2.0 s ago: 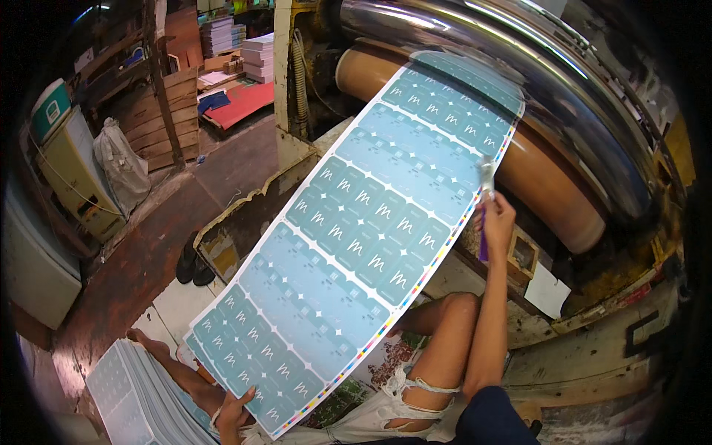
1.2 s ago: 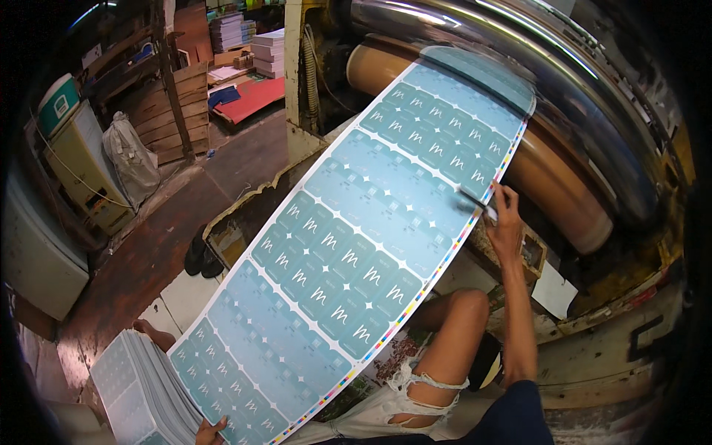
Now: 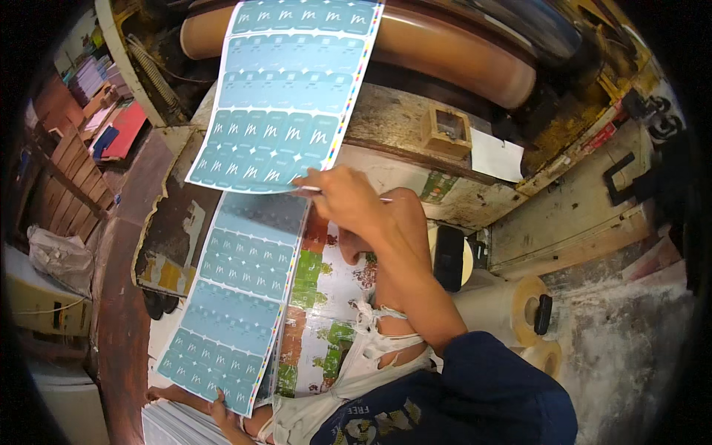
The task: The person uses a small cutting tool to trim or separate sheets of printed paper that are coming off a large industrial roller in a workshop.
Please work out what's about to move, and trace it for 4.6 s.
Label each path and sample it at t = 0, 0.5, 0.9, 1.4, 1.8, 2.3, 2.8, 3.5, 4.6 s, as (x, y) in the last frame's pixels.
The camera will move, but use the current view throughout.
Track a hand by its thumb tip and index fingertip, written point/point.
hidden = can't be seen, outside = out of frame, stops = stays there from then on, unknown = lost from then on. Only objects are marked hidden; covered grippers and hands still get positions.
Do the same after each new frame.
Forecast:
purple-handled cutting knife: (332, 196) (295, 229) (265, 269) (250, 309) (320, 114) (401, 26) (419, 18) outside outside
teal printed sheet: (229, 295) (228, 302) (193, 372) (193, 372) (193, 372) hidden hidden hidden hidden
teal printed sheet: (287, 91) (278, 93) (277, 99) (262, 146) (263, 157) (262, 182) (264, 206) (248, 259) (257, 249)
left hand: (220, 387)/(220, 384) (233, 377)/(207, 386) (215, 272)/(242, 261) (241, 345)/(233, 334) (244, 360)/(233, 347) (245, 376)/(240, 372) (259, 392)/(248, 382) (241, 424)/(238, 425) (268, 357)/(220, 380)
right hand: (315, 193)/(301, 185) (277, 236)/(284, 234) (264, 276)/(275, 264) (253, 320)/(251, 304) (322, 123)/(320, 118) (398, 10)/(391, 15) (402, 15)/outside outside outside

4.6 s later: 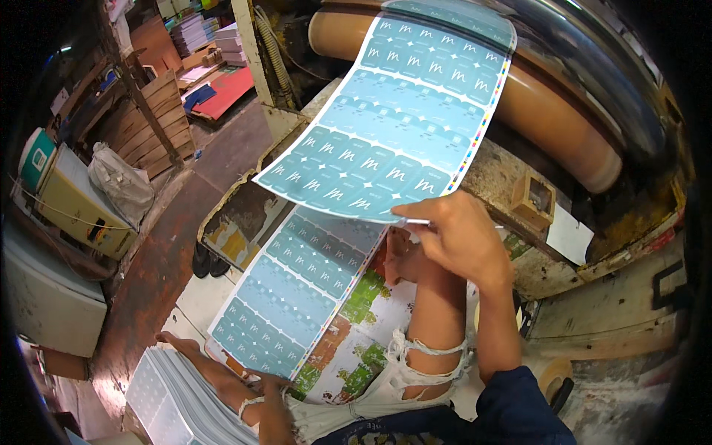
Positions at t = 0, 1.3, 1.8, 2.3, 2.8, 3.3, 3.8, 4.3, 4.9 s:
purple-handled cutting knife: (421, 222) (503, 296) (529, 251) (494, 102) (488, 84) (495, 54) (404, 180) (338, 289) (322, 324)
teal printed sheet: (400, 125) (364, 187) (363, 190) (348, 200) (343, 212) (328, 210) (284, 286) (281, 306) (264, 332)
teal printed sheet: hidden hidden (441, 44) (434, 41) (449, 28) (461, 14) (396, 115) (343, 244) (347, 241)
left hand: (279, 362)/(238, 365) (278, 318)/(267, 307) (281, 323)/(268, 312) (271, 335)/(257, 327) (263, 341)/(252, 336) (254, 343)/(247, 342) (228, 362)/(223, 360) (269, 368)/(249, 365) (290, 366)/(257, 357)
right hand: (422, 223)/(404, 211) (491, 289)/(510, 295) (518, 244)/(530, 254) (496, 89)/(488, 92) (495, 90)/(490, 60) (505, 61)/(491, 53) (408, 193)/(405, 189) (341, 301)/(353, 297) (335, 332)/(342, 322)

